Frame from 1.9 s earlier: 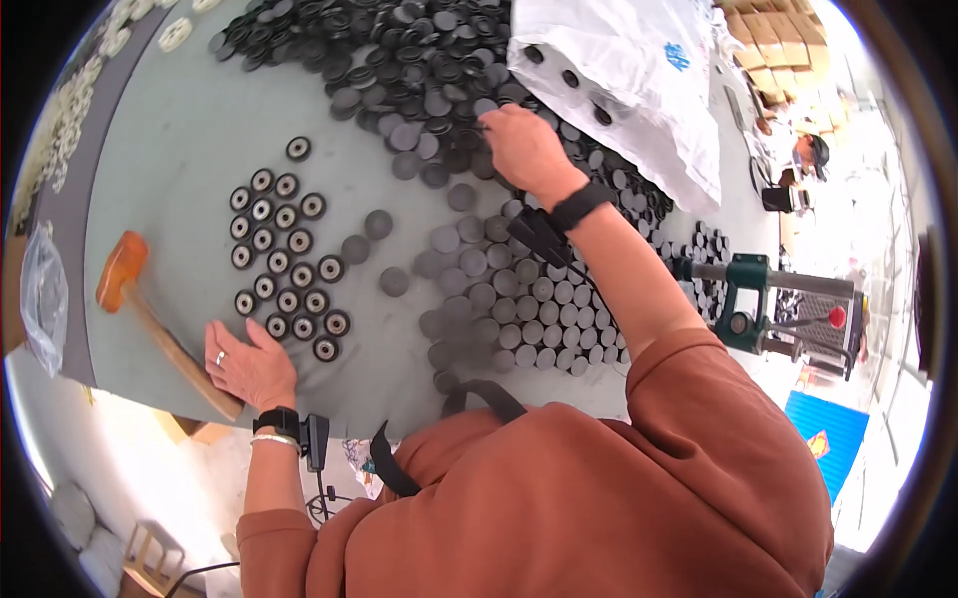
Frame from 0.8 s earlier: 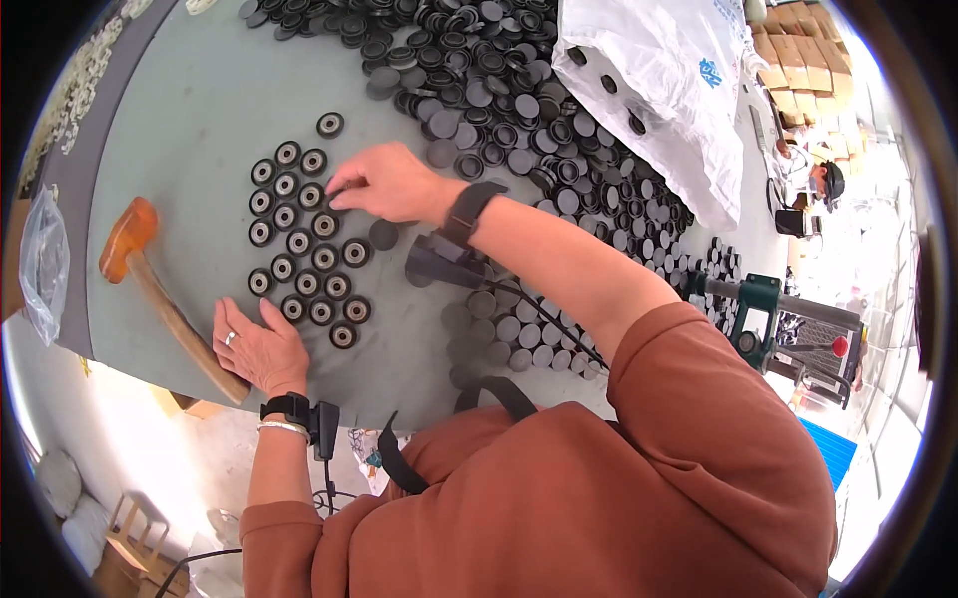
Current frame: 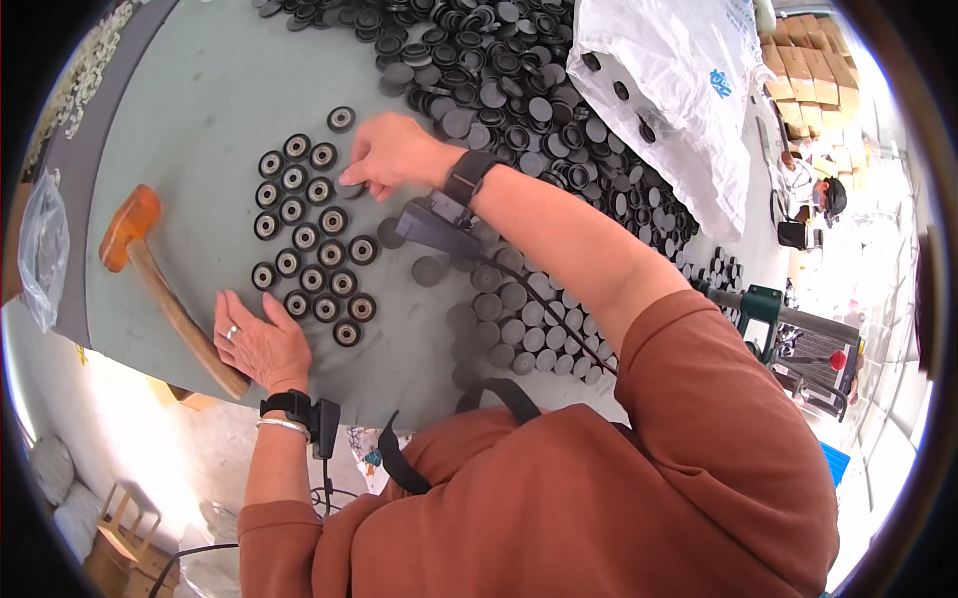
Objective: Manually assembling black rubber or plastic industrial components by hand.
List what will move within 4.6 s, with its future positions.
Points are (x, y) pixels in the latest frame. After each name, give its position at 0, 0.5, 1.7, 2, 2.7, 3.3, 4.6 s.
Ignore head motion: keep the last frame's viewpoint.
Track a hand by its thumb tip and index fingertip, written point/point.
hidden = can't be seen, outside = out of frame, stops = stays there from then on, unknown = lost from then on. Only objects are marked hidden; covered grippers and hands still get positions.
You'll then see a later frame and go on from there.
dark gray round cap: hidden hidden hidden (337, 155) (332, 153) (387, 188) (387, 188)
right hand: (343, 180)/(362, 175) (348, 206)/(347, 186) (528, 61)/(533, 63) (335, 143)/(342, 140) (318, 157)/(334, 152) (539, 174)/(549, 169) (431, 126)/(432, 111)

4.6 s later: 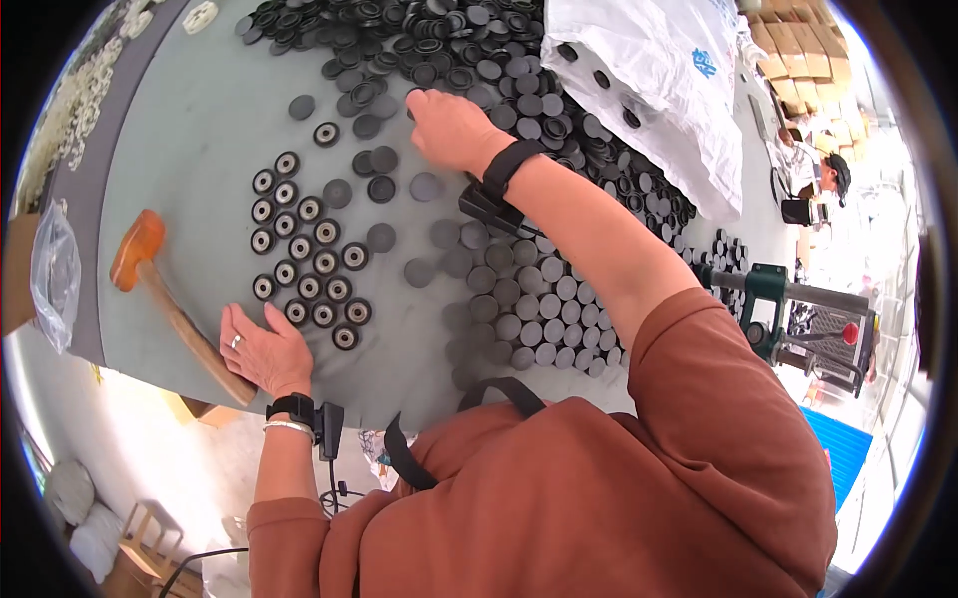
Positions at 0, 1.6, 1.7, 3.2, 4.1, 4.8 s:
black wheel with metal bearing: (286, 163) (286, 163) (286, 163) (286, 163) (286, 163) (255, 185)
right hand: (414, 134)/(414, 119) (468, 148)/(465, 134) (470, 142)/(468, 130) (394, 121)/(398, 111) (352, 109)/(351, 105) (277, 185)/(271, 177)

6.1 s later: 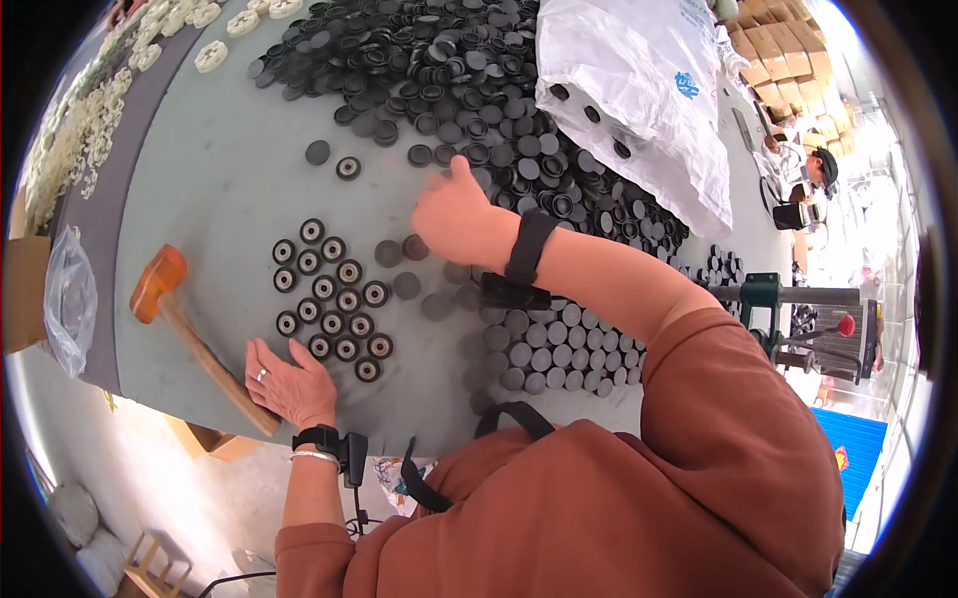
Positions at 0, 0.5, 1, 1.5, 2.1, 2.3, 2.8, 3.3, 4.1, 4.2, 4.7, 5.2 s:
black wheel with metal bearing: (349, 167) (425, 156) hidden hidden hidden hidden hidden hidden hidden hidden hidden hidden
right hand: (440, 238)/(438, 227) (438, 196)/(435, 181) (552, 123)/(551, 158) (539, 62)/(523, 86) (404, 153)/(399, 147) (384, 147)/(381, 142) (303, 208)/(313, 203) (336, 180)/(348, 180) (331, 243)/(337, 238) (331, 242)/(338, 236) (332, 257)/(360, 248) (453, 191)/(486, 147)

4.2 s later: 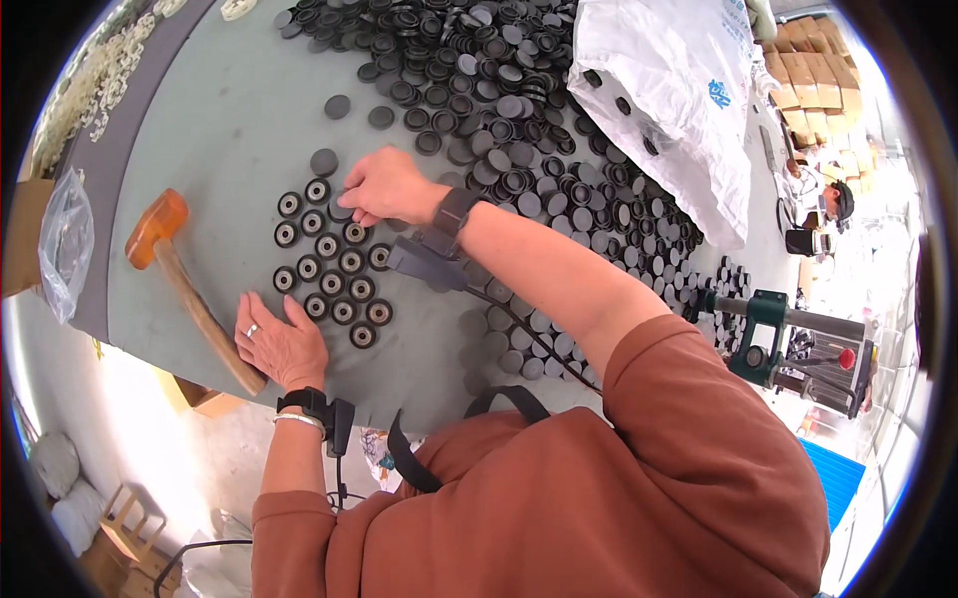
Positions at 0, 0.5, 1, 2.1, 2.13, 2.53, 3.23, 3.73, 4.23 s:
dark gray round cap: hidden hidden hidden hidden hidden (417, 137) (306, 190) (316, 189) (341, 194)
right hand: (341, 199)/(349, 194) (339, 215)/(370, 209) (474, 162)/(514, 122) (531, 123)/(529, 117) (525, 121)/(524, 115) (427, 137)/(421, 130) (304, 192)/(327, 202) (315, 186)/(327, 191) (342, 204)/(346, 192)

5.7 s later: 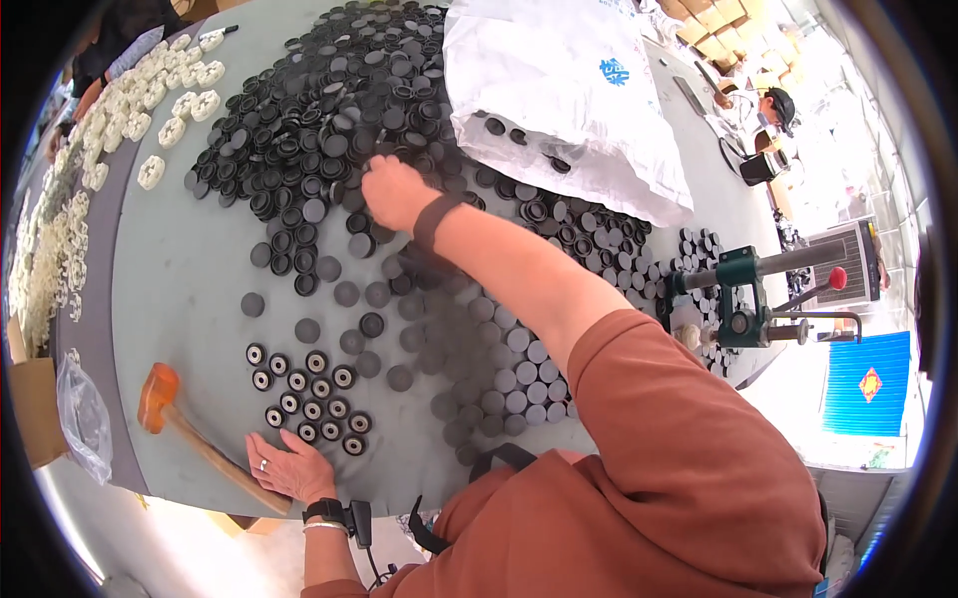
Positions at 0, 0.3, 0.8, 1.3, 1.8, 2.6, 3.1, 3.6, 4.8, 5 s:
white woven sack: (557, 102) (557, 102) (557, 102) (557, 102) (557, 102) (557, 102) (557, 102) (557, 102) (570, 94) (574, 91)
right hand: (377, 200)/(378, 192) (397, 189)/(396, 175) (427, 157)/(431, 150) (323, 256)/(319, 241) (259, 352)/(254, 341) (323, 202)/(331, 190) (325, 347)/(327, 335) (316, 361)/(333, 357) (464, 94)/(465, 116) (464, 89)/(471, 105)

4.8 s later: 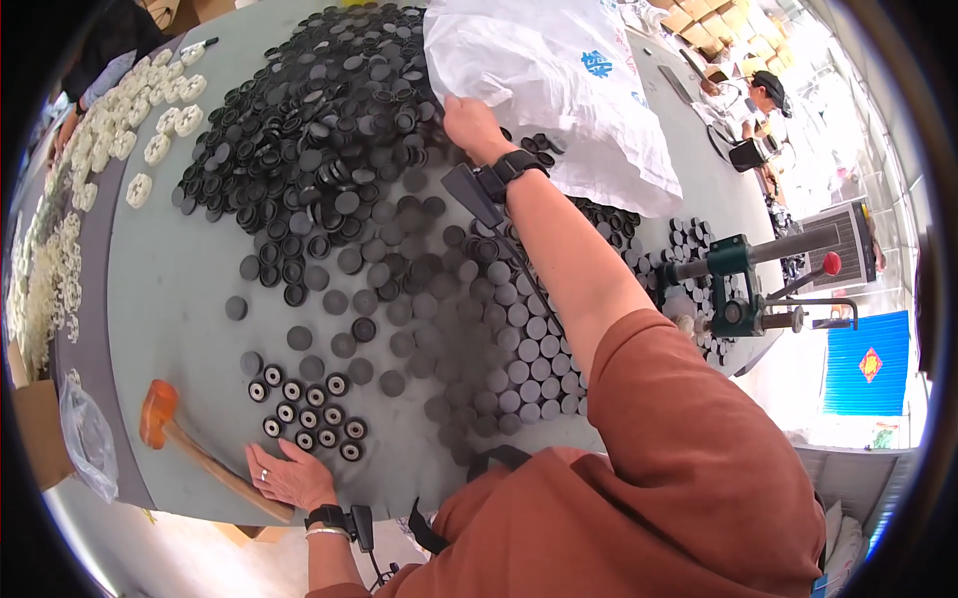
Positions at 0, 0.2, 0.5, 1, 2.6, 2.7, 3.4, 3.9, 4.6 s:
dark gray round cap: hidden hidden hidden hidden hidden hidden (320, 230) (285, 357) hidden
right hand: (444, 99)/(446, 119) (445, 93)/(453, 108) (322, 148)/(345, 126) (407, 187)/(412, 146) (260, 385)/(271, 378) (258, 383)/(270, 377) (321, 247)/(324, 228) (299, 360)/(289, 356) (307, 362)/(298, 342)

